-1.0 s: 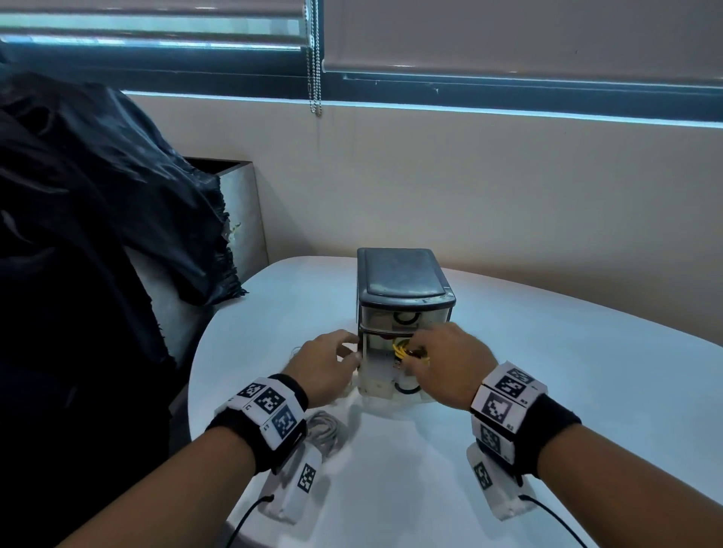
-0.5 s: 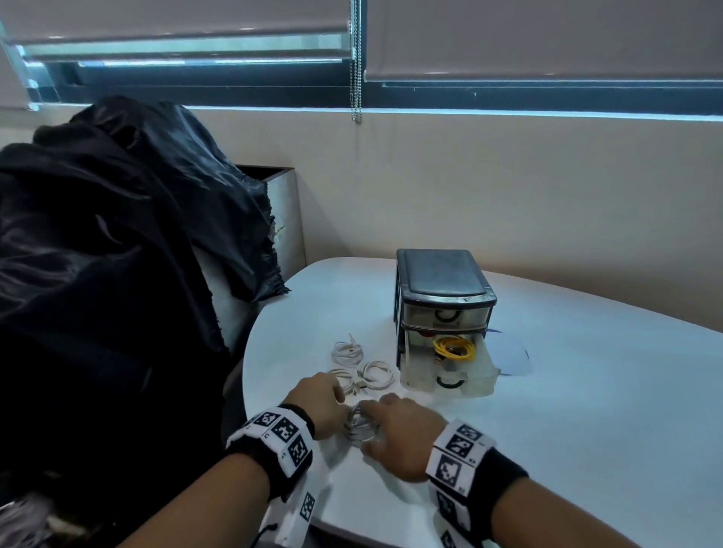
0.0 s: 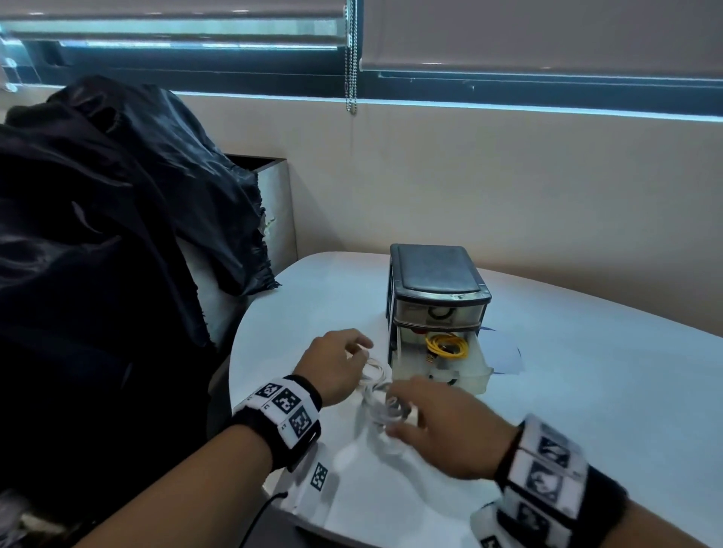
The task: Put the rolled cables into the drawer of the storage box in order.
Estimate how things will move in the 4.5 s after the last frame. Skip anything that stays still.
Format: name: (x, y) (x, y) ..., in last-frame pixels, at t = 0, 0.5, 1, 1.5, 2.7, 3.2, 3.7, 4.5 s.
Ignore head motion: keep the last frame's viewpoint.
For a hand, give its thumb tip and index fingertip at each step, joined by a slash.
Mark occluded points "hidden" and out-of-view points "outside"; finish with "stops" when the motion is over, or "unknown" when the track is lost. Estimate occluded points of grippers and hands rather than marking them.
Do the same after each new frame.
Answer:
grey-white coiled cable: (386, 407) (417, 346) (415, 347) (427, 338) hidden hidden hidden hidden
translucent drawer with black handle: (442, 364) (442, 364) (442, 364) (451, 346) (440, 337) stops
translucent drawer with black handle: hidden hidden hidden hidden (429, 356) (457, 374) (444, 401) (444, 401)
white coiled cable: (374, 372) (374, 372) (374, 372) (374, 372) (374, 372) (374, 372) (374, 372) (388, 355)
left hand: (365, 347)/(375, 346) (416, 357)/(408, 354) (417, 368)/(416, 339) (422, 338)/(420, 247) (435, 390)/(433, 362) (446, 395)/(442, 359) (429, 388)/(423, 387) (402, 366)/(392, 372)
right hand: (383, 418)/(380, 398) (415, 355)/(436, 364) (407, 357)/(408, 370) (442, 327)/(443, 305) (453, 326)/(451, 297) (456, 329)/(452, 298) (454, 329)/(451, 299) (438, 330)/(444, 302)

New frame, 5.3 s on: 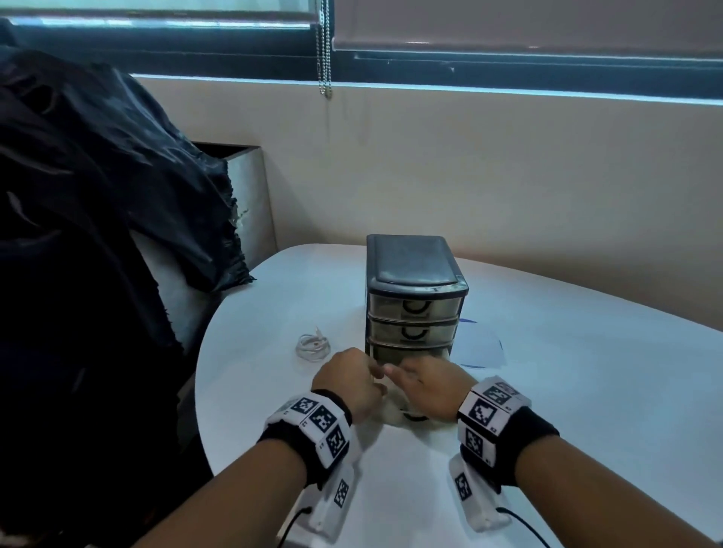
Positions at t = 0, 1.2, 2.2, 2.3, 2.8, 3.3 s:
translucent drawer with black handle: (409, 404) (409, 404) (409, 404) (409, 404) (409, 404) (412, 353)
small white coiled cable: (313, 346) (406, 367) (383, 361) (407, 366) (420, 389) hidden
left hand: (381, 383)/(385, 376) (399, 375)/(397, 374) (390, 378)/(381, 371) (417, 384)/(407, 375) (386, 297)/(393, 262) (402, 290)/(406, 269)
right hand: (383, 368)/(402, 394) (417, 373)/(411, 369) (412, 359)/(412, 370) (427, 350)/(426, 362) (419, 405)/(447, 422) (401, 386)/(402, 368)

